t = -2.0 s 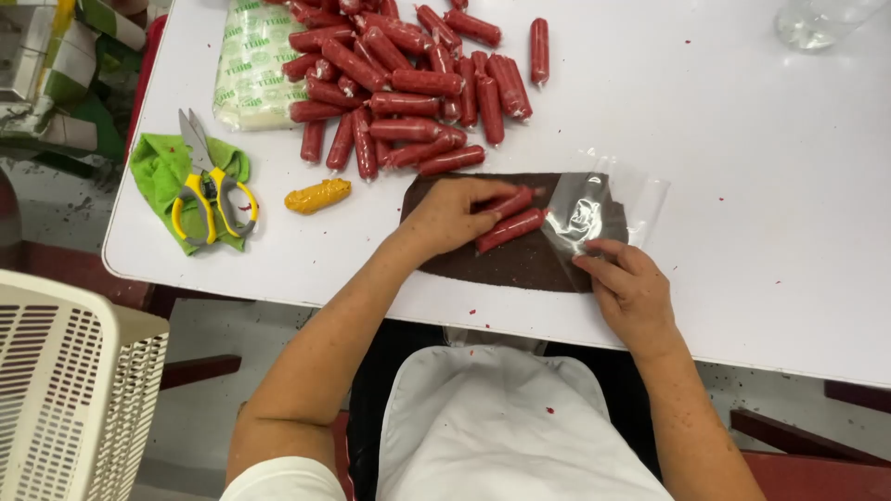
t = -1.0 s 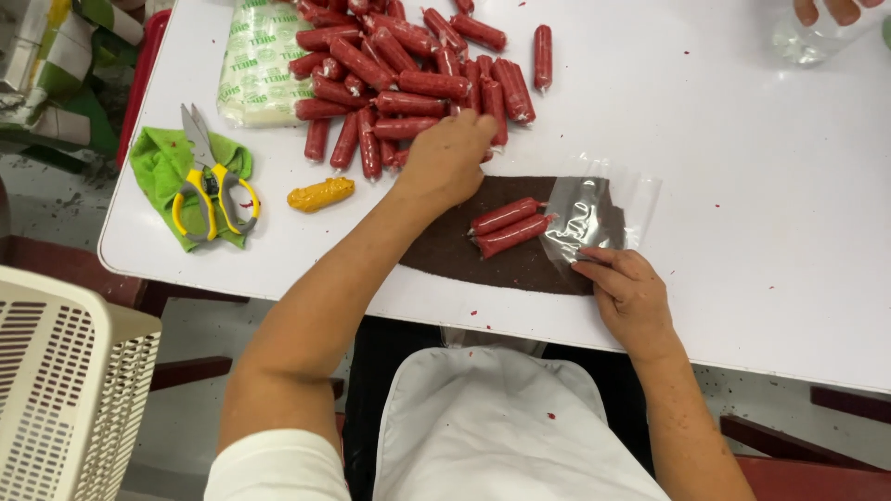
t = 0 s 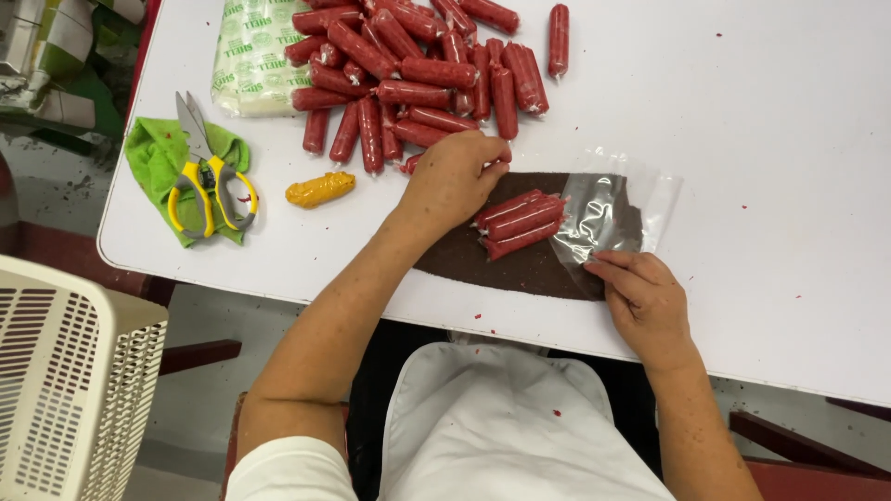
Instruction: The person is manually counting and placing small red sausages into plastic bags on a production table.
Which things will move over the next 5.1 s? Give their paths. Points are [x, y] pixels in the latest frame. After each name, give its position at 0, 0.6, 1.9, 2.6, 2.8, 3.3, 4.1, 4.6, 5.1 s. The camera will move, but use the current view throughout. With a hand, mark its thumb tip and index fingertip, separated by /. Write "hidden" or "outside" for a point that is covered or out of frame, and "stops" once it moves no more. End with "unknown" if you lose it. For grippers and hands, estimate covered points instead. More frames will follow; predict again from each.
clear plastic bag: [613, 213] [612, 215] [629, 218] [601, 232] [580, 236] [569, 249] [516, 245] [508, 237] [497, 231]
small red sausage: [523, 238] [523, 238] [511, 219] [521, 309] [519, 361] [499, 303] [551, 255] [546, 244] [538, 253]
small red sausage: [508, 209] hidden [496, 206] [516, 297] [521, 386] hidden hidden hidden hidden
small red sausage: [526, 220] [526, 220] [508, 207] hidden hidden hidden hidden hidden hidden
small red sausage: [558, 39] [558, 39] [487, 199] [513, 277] [527, 330] [498, 283] [534, 222] [509, 223] [505, 216]
left hand: [505, 168]/[506, 153] [544, 221]/[546, 191] [512, 239]/[502, 158] [526, 333]/[519, 276] [521, 382]/[541, 320] [530, 319]/[509, 274] [502, 296]/[510, 220] [539, 276]/[526, 262] [511, 266]/[510, 238]
right hand: [605, 271]/[587, 265] [602, 271]/[588, 266] [618, 282]/[596, 262] [569, 314]/[550, 258] [552, 310]/[548, 260] [546, 328]/[508, 280] [469, 334]/[435, 316] [573, 216]/[569, 200] [556, 223]/[555, 203]

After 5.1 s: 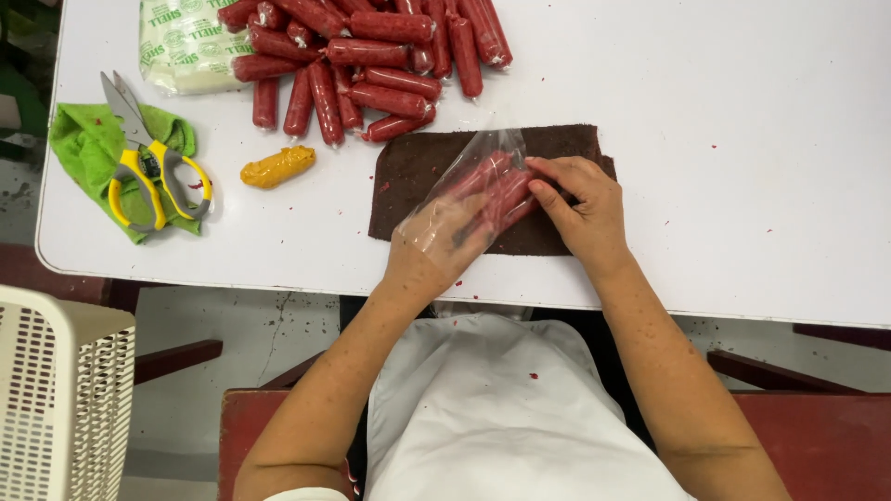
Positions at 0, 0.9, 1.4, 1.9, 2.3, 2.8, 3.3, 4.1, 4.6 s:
clear plastic bag: [471, 195] [469, 184] [473, 207] [467, 211] [467, 209] [477, 206] [490, 202] [522, 184] [517, 185]
small red sausage: [515, 213] [508, 217] [508, 241] [508, 241] [508, 241] [508, 241] [527, 226] [566, 191] [565, 196]
small red sausage: hidden hidden [496, 227] [491, 224] [491, 224] [491, 224] [516, 208] hidden hidden
small red sausage: hidden hidden [479, 195] [479, 194] [479, 194] [479, 194] [493, 178] hidden hidden
small red sausage: [477, 178] [453, 162] [465, 177] [465, 177] [465, 177] [465, 177] [473, 167] hidden hidden
small red sausage: [388, 99] [388, 99] [388, 99] [382, 92] [336, 242] [457, 231] [480, 212] hidden hidden
left hand: [489, 230]/[485, 201] [495, 228]/[474, 209] [458, 264]/[490, 220] [394, 115]/[409, 91] [326, 256]/[315, 236] [466, 239]/[472, 219] [410, 261]/[436, 249] [455, 223]/[451, 223] [450, 269]/[446, 277]
right hand: [531, 180]/[528, 159] [521, 188]/[512, 166] [521, 199]/[496, 174] [525, 195]/[498, 164] [522, 195]/[503, 163] [525, 194]/[507, 160] [560, 141]/[532, 95] [481, 250]/[455, 194] [475, 201]/[465, 197]

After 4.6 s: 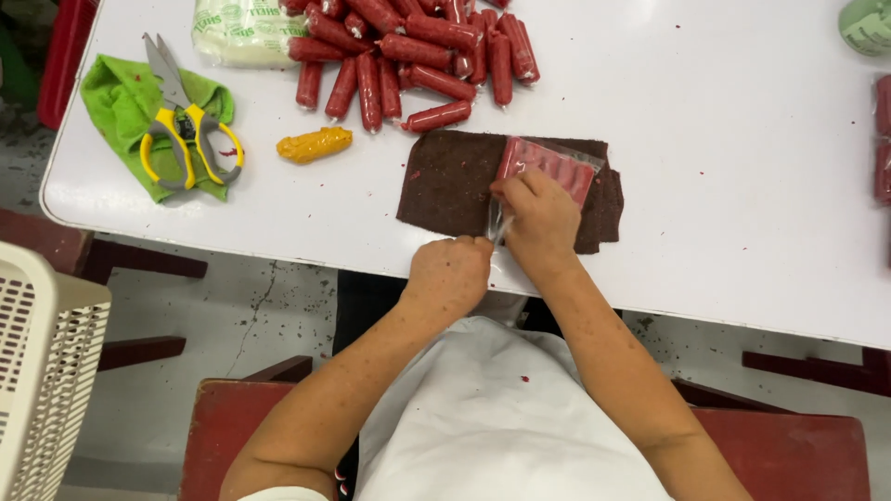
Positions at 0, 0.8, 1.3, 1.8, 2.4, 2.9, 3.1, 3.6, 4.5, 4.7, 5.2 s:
clear plastic bag: [540, 188] [557, 196] [511, 209] [534, 194] [539, 204] stops
plastic cup of green labels: [867, 25] [867, 25] [867, 25] [867, 25] [867, 25] outside outside [700, 18] stops
small green paper label: hidden hidden hidden hidden hidden hidden hidden outside [539, 277] [467, 177] [527, 195]
small red sausage: [589, 197] [584, 205] [555, 231] [563, 241] [563, 241] [563, 241] [563, 241] [563, 241] hidden hidden hidden
left hand: [478, 256]/[472, 264] [562, 202]/[558, 191] [483, 248]/[436, 187] [483, 220]/[437, 148] [430, 224]/[412, 189] [411, 226]/[408, 206] [412, 222]/[411, 202] [410, 217]/[414, 201] [530, 275]/[530, 269] [455, 195]/[451, 190] [520, 201]/[514, 201]
right hand: [505, 196]/[497, 191] [545, 263]/[541, 261] [526, 170]/[509, 152] [530, 239]/[559, 162] [841, 38]/outside outside [738, 0]/outside outside [540, 283]/[542, 267] [544, 262]/[592, 162] [556, 259]/[583, 154]

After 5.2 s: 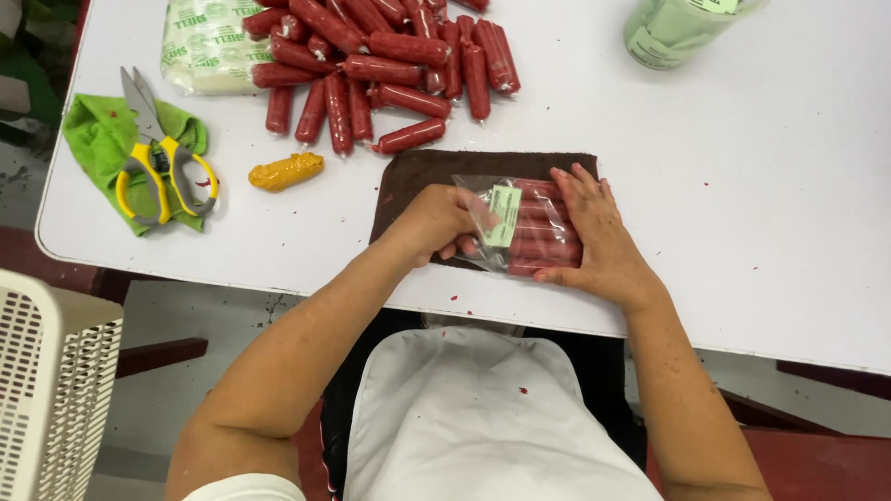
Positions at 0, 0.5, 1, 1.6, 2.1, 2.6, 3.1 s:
clear plastic bag: [518, 225] [531, 228] [522, 225] [515, 230] [527, 230] [555, 238] [533, 234]
small green paper label: [503, 216] [521, 226] [543, 217] [537, 221] hidden hidden hidden
left hand: [493, 224]/[488, 222] [515, 233]/[510, 232] [487, 245]/[486, 239] [459, 261]/[462, 258] [471, 324]/[423, 161] [518, 240]/[527, 223] [543, 299]/[554, 256]
right hand: [529, 286]/[556, 174] [526, 302]/[531, 224] [522, 289]/[518, 217] [519, 164]/[506, 155] [587, 203]/[593, 197] [571, 242]/[585, 234] [586, 228]/[640, 161]

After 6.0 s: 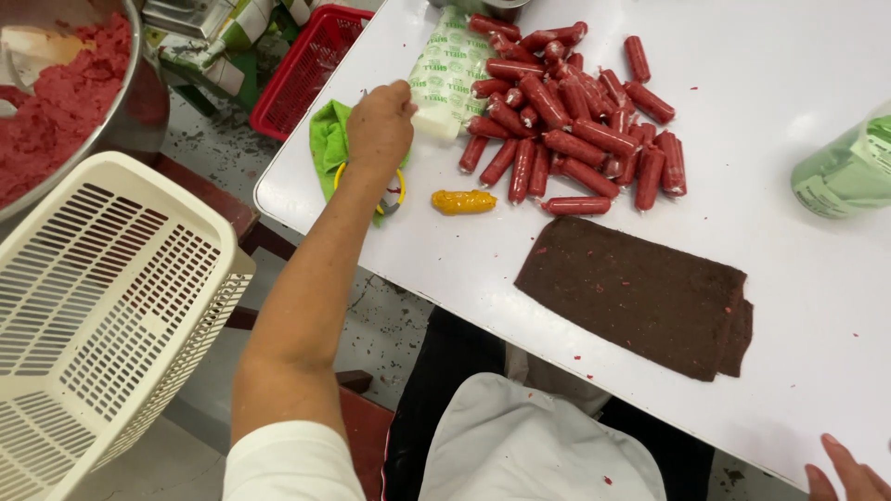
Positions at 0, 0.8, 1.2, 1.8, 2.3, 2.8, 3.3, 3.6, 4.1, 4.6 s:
clear plastic bag: [425, 111] [786, 386] [751, 320] [749, 311] [768, 322] [778, 323] [778, 317] [782, 314] [795, 314] [790, 312]
small red sausage: [576, 206] [576, 206] [576, 206] [654, 292] [678, 270] [671, 297] [640, 319] stops
small red sausage: [649, 178] [649, 178] [649, 178] [649, 178] [676, 188] [653, 278] [646, 300] stops
small red sausage: [668, 161] [668, 161] [668, 161] [668, 161] [668, 161] [668, 161] [675, 162] [658, 265] [650, 296] [650, 296]
small red sausage: [679, 166] [679, 166] [679, 166] [679, 166] [679, 166] [679, 166] [679, 166] [679, 166] [765, 212] [662, 262]
left hand: [407, 107]/[399, 112] [723, 423]/[736, 376] [738, 290]/[689, 246] [640, 310]/[626, 301] [647, 207]/[685, 156] [663, 312]/[689, 273] [697, 187]/[698, 164] [648, 260]/[653, 213] [783, 226]/[787, 198] [691, 275]/[710, 254]
right hand: [814, 478]/[828, 443] [829, 362]/outside [714, 353]/[739, 318] [670, 337]/[690, 326] [741, 396]/[744, 375] [721, 361]/[721, 358] [728, 365]/[735, 357] [733, 363]/[744, 361] [729, 350]/[726, 348] [741, 361]/[731, 348]

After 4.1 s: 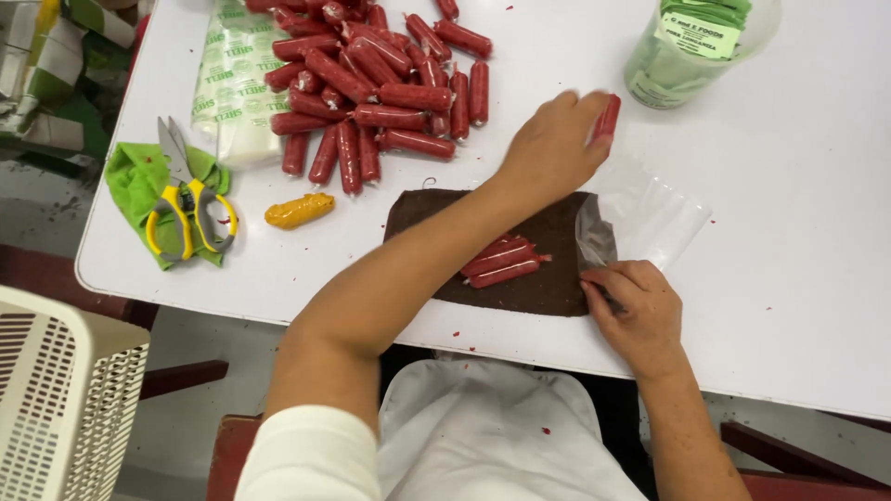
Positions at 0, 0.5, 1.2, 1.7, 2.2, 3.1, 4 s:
clear plastic bag: [638, 223] [636, 222] [608, 215] [560, 260] [551, 267] [513, 240] [524, 241]
small red sausage: [504, 273] [504, 273] [492, 362] [496, 334] [501, 305] [543, 257] [544, 263]
small red sausage: [498, 260] [498, 260] [495, 323] [492, 302] hidden hidden hidden
small red sausage: [497, 249] [497, 249] [494, 311] hidden hidden hidden hidden
small red sausage: [606, 120] [514, 207] [502, 294] [482, 288] [516, 260] [507, 217] [517, 217]
left hand: [605, 136]/[605, 103] [511, 222]/[526, 193] [480, 352]/[501, 281] [493, 334]/[486, 271] [518, 312]/[503, 268] [490, 286]/[493, 251] [522, 267]/[521, 248]
right hand: [591, 277]/[587, 277] [607, 283]/[593, 274] [591, 265]/[588, 283] [532, 319]/[507, 263] [524, 321]/[492, 277] [592, 247]/[575, 227] [668, 298]/[627, 291]

